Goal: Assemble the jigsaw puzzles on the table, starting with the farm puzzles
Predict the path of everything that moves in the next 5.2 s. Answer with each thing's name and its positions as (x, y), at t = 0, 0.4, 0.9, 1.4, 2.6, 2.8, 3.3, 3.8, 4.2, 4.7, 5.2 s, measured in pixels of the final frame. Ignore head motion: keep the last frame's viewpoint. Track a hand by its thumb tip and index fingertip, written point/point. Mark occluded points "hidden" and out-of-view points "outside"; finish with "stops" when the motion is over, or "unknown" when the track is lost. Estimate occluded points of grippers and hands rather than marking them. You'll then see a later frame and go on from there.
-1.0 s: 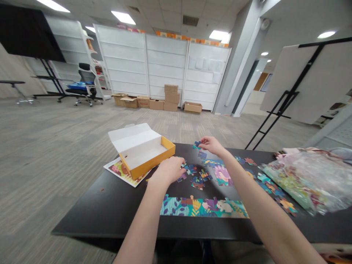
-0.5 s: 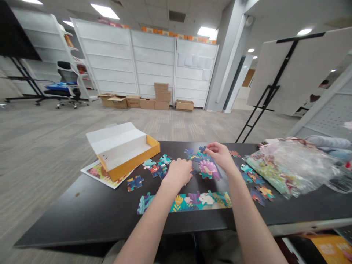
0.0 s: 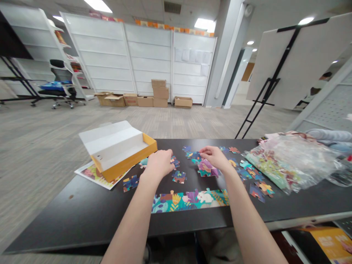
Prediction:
left hand: (170, 164)/(171, 157) (186, 169)/(188, 157) (189, 169)/(190, 162) (192, 168)/(191, 165) (190, 166)/(192, 163) (190, 166)/(193, 164) (190, 166)/(193, 163) (191, 166)/(193, 164) (190, 165)/(194, 164) (188, 164)/(190, 160) (176, 166)/(176, 163)
right hand: (200, 155)/(199, 155) (196, 158)/(195, 156) (200, 159)/(198, 158) (206, 166)/(201, 168) (203, 166)/(201, 168) (203, 166)/(201, 168) (201, 164)/(196, 164) (201, 164)/(196, 165) (200, 165)/(196, 167) (223, 158)/(222, 156) (224, 163)/(223, 161)

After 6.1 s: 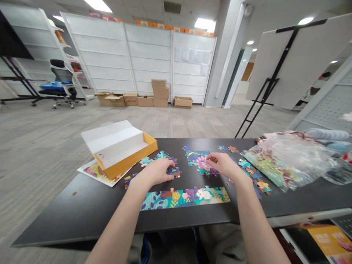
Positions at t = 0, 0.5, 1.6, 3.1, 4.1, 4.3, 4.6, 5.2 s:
dark multicolored puzzle piece: (174, 172) (148, 150) (138, 179) stops
light teal and white puzzle piece: (146, 161) (146, 161) (146, 161) (152, 160) (198, 174) (198, 175) (199, 177) (205, 177)
left hand: (173, 176)/(174, 169) (150, 156)/(151, 148) (134, 182)/(136, 170) (146, 164)/(147, 159) (189, 173)/(192, 167) (193, 172)/(197, 167) (194, 172)/(198, 170) (198, 173)/(202, 172)
right hand: (207, 161)/(207, 163) (208, 158)/(207, 160) (202, 158)/(201, 160) (203, 158)/(201, 159) (196, 172)/(194, 171) (197, 173)/(195, 168) (204, 175)/(202, 171) (208, 174)/(208, 172)

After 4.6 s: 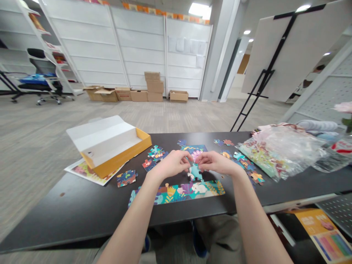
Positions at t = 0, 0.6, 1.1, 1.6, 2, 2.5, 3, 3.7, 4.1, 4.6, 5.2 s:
light teal and white puzzle piece: (195, 172) (200, 171) (195, 171) (190, 174) (189, 175) (190, 177) (189, 179) hidden hidden (190, 177) (190, 177)
turquoise puzzle piece: (239, 155) (239, 155) (239, 155) (239, 155) (239, 155) (239, 155) (239, 155) (239, 155) (240, 155) (243, 156) (196, 159)
left hand: (189, 167)/(194, 164) (194, 167)/(198, 167) (189, 165)/(194, 166) (184, 168)/(189, 169) (183, 169)/(188, 171) (188, 182)/(189, 173) (194, 192)/(191, 177) (198, 203)/(197, 182) (198, 203)/(197, 179) (198, 186)/(197, 174) (196, 164)/(195, 160)
right hand: (199, 169)/(197, 166) (203, 168)/(203, 166) (199, 169)/(200, 167) (194, 171)/(194, 169) (193, 172)/(193, 171) (195, 179)/(192, 173) (194, 179)/(192, 174) (240, 158)/(240, 155) (238, 159)/(240, 152) (239, 157)/(243, 153) (198, 162)/(198, 160)

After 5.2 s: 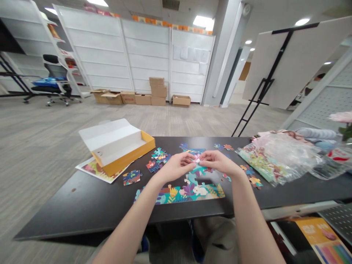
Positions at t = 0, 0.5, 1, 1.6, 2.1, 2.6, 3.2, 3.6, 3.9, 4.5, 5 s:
turquoise puzzle piece: (197, 161) (192, 159) (201, 168) (202, 177) (202, 175) (202, 179) stops
left hand: (197, 166)/(196, 162) (192, 160)/(193, 154) (192, 164)/(195, 164) (194, 178)/(194, 177) (197, 180)/(192, 179) (201, 184)/(195, 174) (201, 203)/(199, 180) (203, 201)/(199, 180) (210, 196)/(203, 173) (211, 205)/(204, 173) (211, 200)/(203, 171)
right hand: (198, 164)/(198, 163) (195, 160)/(194, 159) (202, 165)/(200, 163) (201, 176)/(202, 173) (204, 173)/(205, 170) (207, 164)/(209, 164) (203, 165)/(205, 162) (202, 167)/(204, 162) (203, 167)/(204, 162) (202, 168)/(207, 163) (205, 168)/(207, 163)

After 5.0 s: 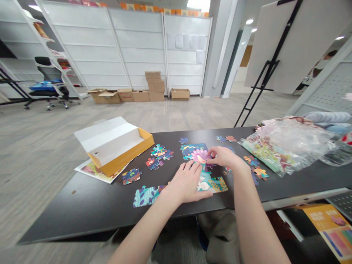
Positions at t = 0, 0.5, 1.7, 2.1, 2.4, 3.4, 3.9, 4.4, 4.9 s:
red and orange puzzle piece: (150, 162) (150, 162) (150, 162) (150, 162) (150, 162) (150, 156) (144, 168) hidden hidden
left hand: (214, 195)/(205, 165) (212, 195)/(204, 165) (164, 157)/(159, 152) (162, 153)/(157, 150) (145, 160)/(136, 164) (143, 157)/(147, 154) (146, 172)/(146, 166) (158, 169)/(160, 159) (159, 169)/(159, 162)

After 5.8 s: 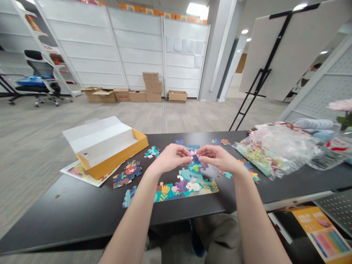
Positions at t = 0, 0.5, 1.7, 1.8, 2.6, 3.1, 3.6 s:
purple and green puzzle piece: (195, 161) (204, 169) (207, 172) stops
left hand: (193, 160)/(191, 160) (198, 167)/(199, 166) (202, 176)/(204, 177) (202, 177)/(204, 176) (202, 177)/(203, 175) (202, 177)/(203, 172) (171, 156)/(169, 158)
right hand: (198, 160)/(196, 157) (204, 169)/(204, 166) (208, 172)/(207, 168) (208, 172)/(207, 168) (208, 169)/(208, 166) (205, 164)/(208, 168) (205, 164)/(209, 168)

